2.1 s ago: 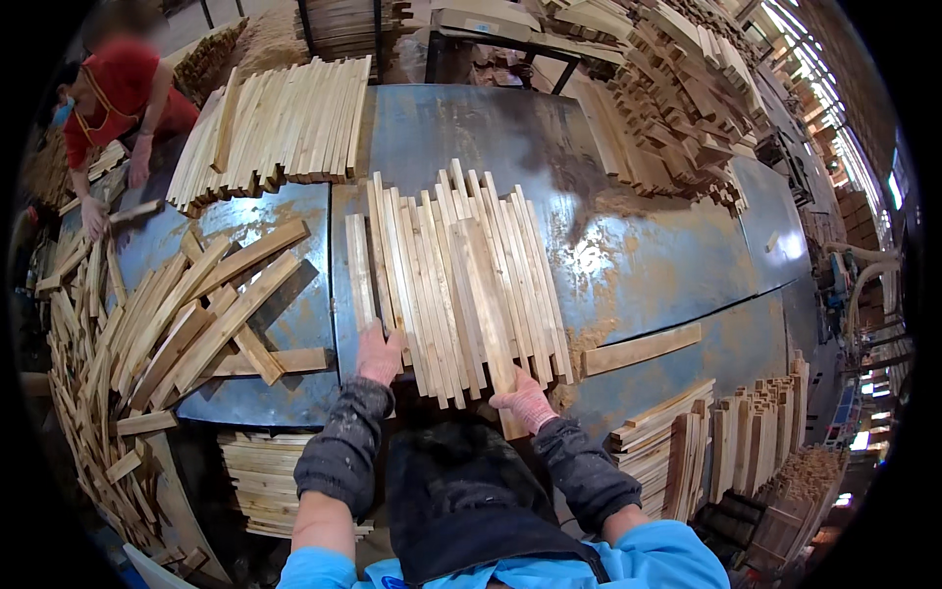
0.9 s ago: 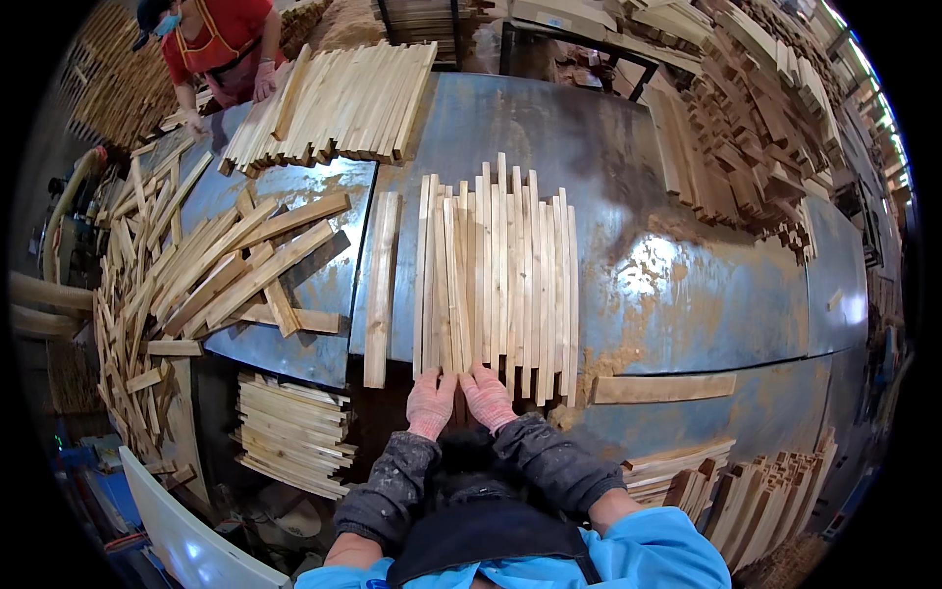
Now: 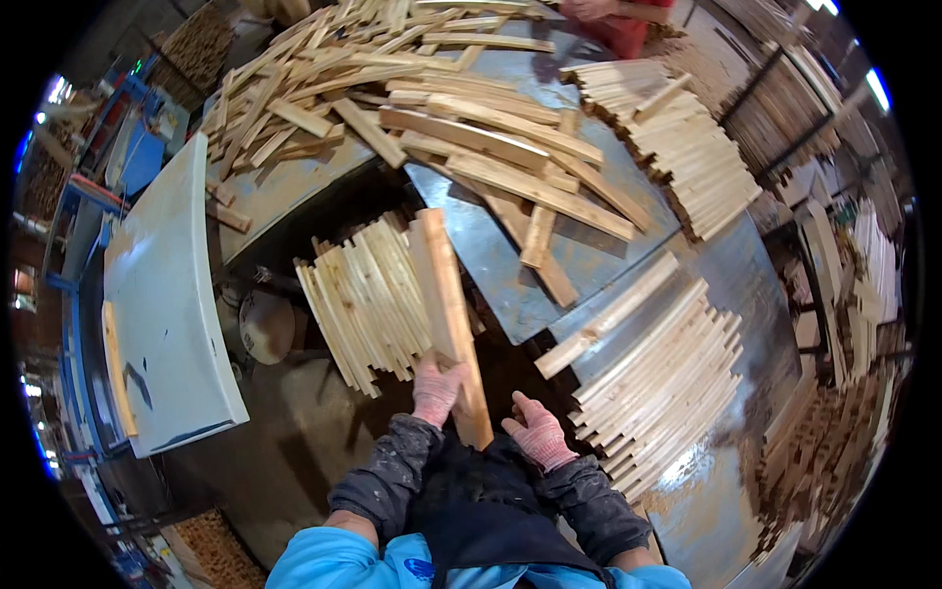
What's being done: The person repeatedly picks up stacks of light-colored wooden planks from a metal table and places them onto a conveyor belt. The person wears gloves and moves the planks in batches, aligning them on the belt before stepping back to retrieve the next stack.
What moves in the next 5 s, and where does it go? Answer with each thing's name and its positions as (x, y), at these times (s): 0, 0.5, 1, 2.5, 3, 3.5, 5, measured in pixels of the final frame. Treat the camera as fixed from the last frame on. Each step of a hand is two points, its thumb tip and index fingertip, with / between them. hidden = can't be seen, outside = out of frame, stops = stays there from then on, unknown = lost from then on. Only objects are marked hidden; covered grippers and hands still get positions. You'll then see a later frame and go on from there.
batch of light wooden planks: (662, 383) (662, 383) (662, 383) (673, 389) (683, 388) (680, 388) (184, 385)
small bunch of wooden planks: (449, 324) (314, 303) (308, 312) hidden hidden (432, 343) hidden
pair of pale wooden planks: (611, 315) (611, 315) (611, 315) (623, 320) (626, 329) (617, 344) (194, 359)
left hand: (466, 365)/(452, 350) (329, 321)/(318, 328) (328, 332)/(315, 336) (607, 334)/(600, 318) (625, 355)/(623, 331) (624, 377)/(620, 349) (179, 378)/(178, 370)
right hand: (504, 424)/(518, 395) (457, 365)/(471, 357) (457, 334)/(474, 321) (664, 443)/(674, 446) (666, 435)/(664, 438) (672, 448)/(670, 437) (249, 338)/(251, 328)

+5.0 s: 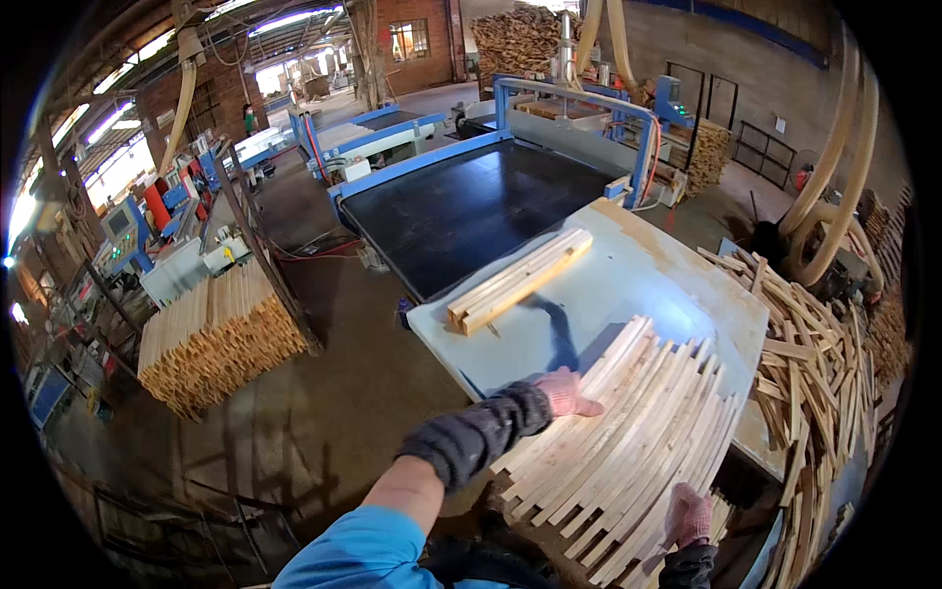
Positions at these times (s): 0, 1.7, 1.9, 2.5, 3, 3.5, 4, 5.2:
batch of light wooden planks: (633, 449) (405, 182) (408, 185) (414, 170) hidden hidden hidden hidden
narrow bundle of light wooden planks: (520, 280) (383, 155) (388, 157) hidden hidden hidden hidden hidden
left hand: (598, 410)/(575, 382) (321, 343)/(322, 343) (322, 413)/(325, 419) (410, 364)/(409, 373) (489, 465)/(482, 459) (540, 533)/(533, 523) outside unknown
right hand: (684, 489)/(688, 482) (443, 214)/(461, 222) (447, 220)/(467, 219) (402, 353)/(418, 348) (438, 586)/(429, 588) outside outside unknown

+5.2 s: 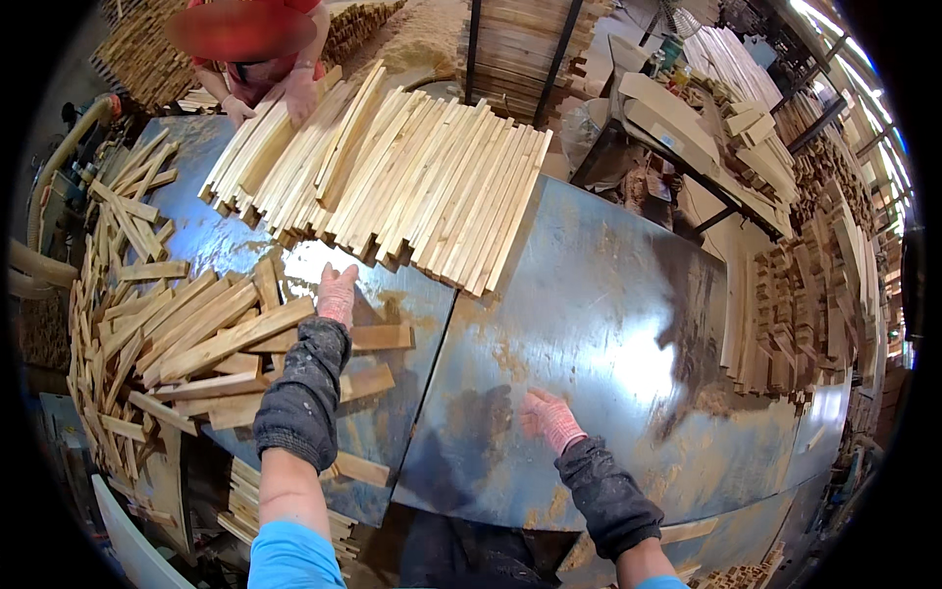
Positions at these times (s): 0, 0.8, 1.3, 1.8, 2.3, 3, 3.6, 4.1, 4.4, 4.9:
batch of light wooden planks: (434, 184) (457, 187) (466, 198) (550, 280) (538, 424) (512, 461) stops
single tan wooden plank: (349, 133) (349, 133) (390, 147) (506, 229) (477, 370) (327, 493) (267, 482) (297, 478) hidden hidden
left hand: (354, 266)/(329, 263) (367, 272)/(350, 272) (399, 207)/(389, 198) (492, 323)/(474, 291) (460, 469)/(443, 433) (378, 583)/(363, 569) (316, 522)/(318, 518) (370, 500)/(370, 508) (367, 526)/(361, 512) (423, 465)/(392, 439)
right hand: (526, 398)/(526, 392) (525, 276)/(538, 273) (523, 256)/(559, 246) (612, 342)/(620, 355) (586, 477)/(594, 480) (573, 513)/(587, 500) (560, 545)/(587, 526) (533, 578)/(562, 559) (575, 552)/(603, 535) (585, 481)/(598, 466)

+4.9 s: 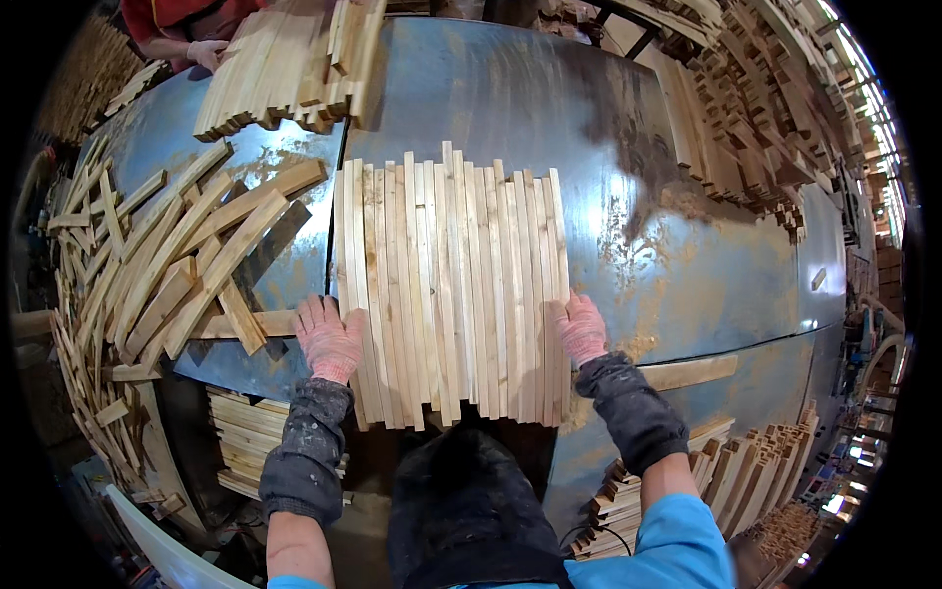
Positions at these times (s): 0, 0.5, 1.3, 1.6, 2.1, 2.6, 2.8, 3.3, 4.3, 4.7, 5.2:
batch of light wooden planks: (452, 287) (457, 288) (434, 376) (306, 508) outside outside outside outside outside outside outside
left hand: (359, 317)/(325, 298) (371, 321)/(353, 302) (374, 447)/(355, 408) (318, 537)/(288, 504) outside outside outside outside outside outside outside
right hand: (557, 307)/(569, 290) (542, 302)/(552, 289) (562, 352)/(558, 340) (440, 408)/(429, 377) (296, 582)/(289, 567) (262, 580)/(253, 569) (244, 586)/(232, 571) outside outside outside outside

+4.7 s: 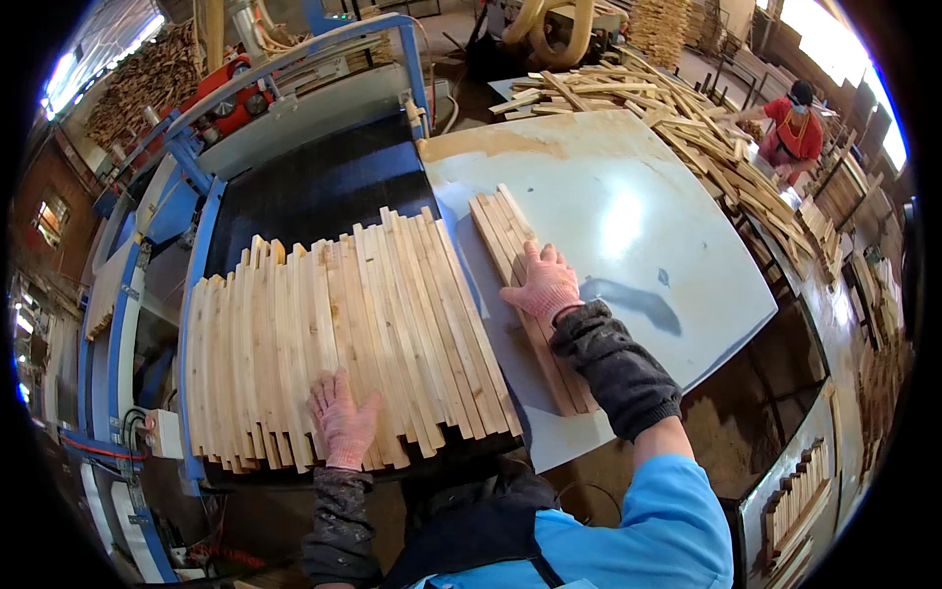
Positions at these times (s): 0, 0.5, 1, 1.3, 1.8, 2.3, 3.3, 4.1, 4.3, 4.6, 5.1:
batch of light wooden planks: (405, 336) (354, 349) (329, 363) (329, 363) (329, 363) (329, 363) (350, 166) (343, 125) hidden hidden hidden
narrow bundle of light wooden planks: (536, 297) (531, 266) (538, 289) (552, 292) (546, 306) stops
left hand: (374, 396)/(335, 370) (194, 419)/(166, 410) (178, 434)/(148, 422) (190, 460)/(186, 445) (382, 534)/(381, 534) (376, 499)/(382, 499) (387, 478)/(395, 484) (402, 482)/(404, 489) (409, 486)/(408, 492) (434, 496)/(433, 501) (413, 537)/(412, 539)
right hand: (517, 293)/(534, 242) (488, 312)/(501, 297) (509, 307)/(519, 271) (528, 323)/(528, 298) (526, 370)/(530, 337) (458, 399)/(473, 370) (424, 202)/(438, 193) (458, 513)/(450, 497) (521, 515)/(519, 508) (535, 507)/(536, 507) (462, 516)/(464, 514)

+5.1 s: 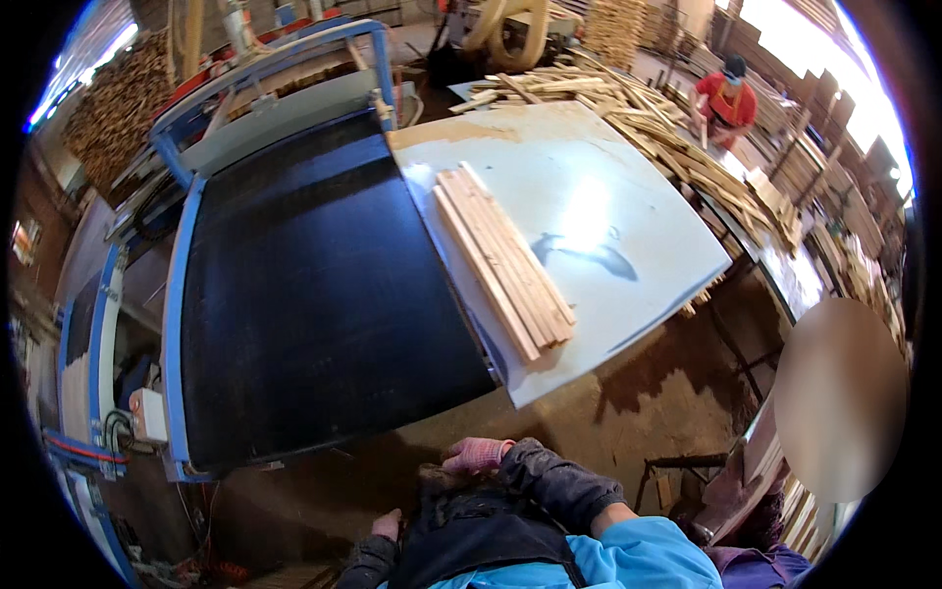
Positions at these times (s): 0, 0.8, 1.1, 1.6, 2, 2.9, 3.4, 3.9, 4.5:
left hand: (400, 512)/(400, 517) (364, 500)/(366, 498) (376, 500)/(376, 497) (376, 527)/(377, 519) (405, 537)/(410, 541) outside outside outside outside
right hand: (445, 468)/(447, 470) (411, 480)/(421, 477) (416, 482)/(420, 481) (401, 491)/(409, 481) (446, 503)/(447, 499) outside/(438, 587) outside outside outside

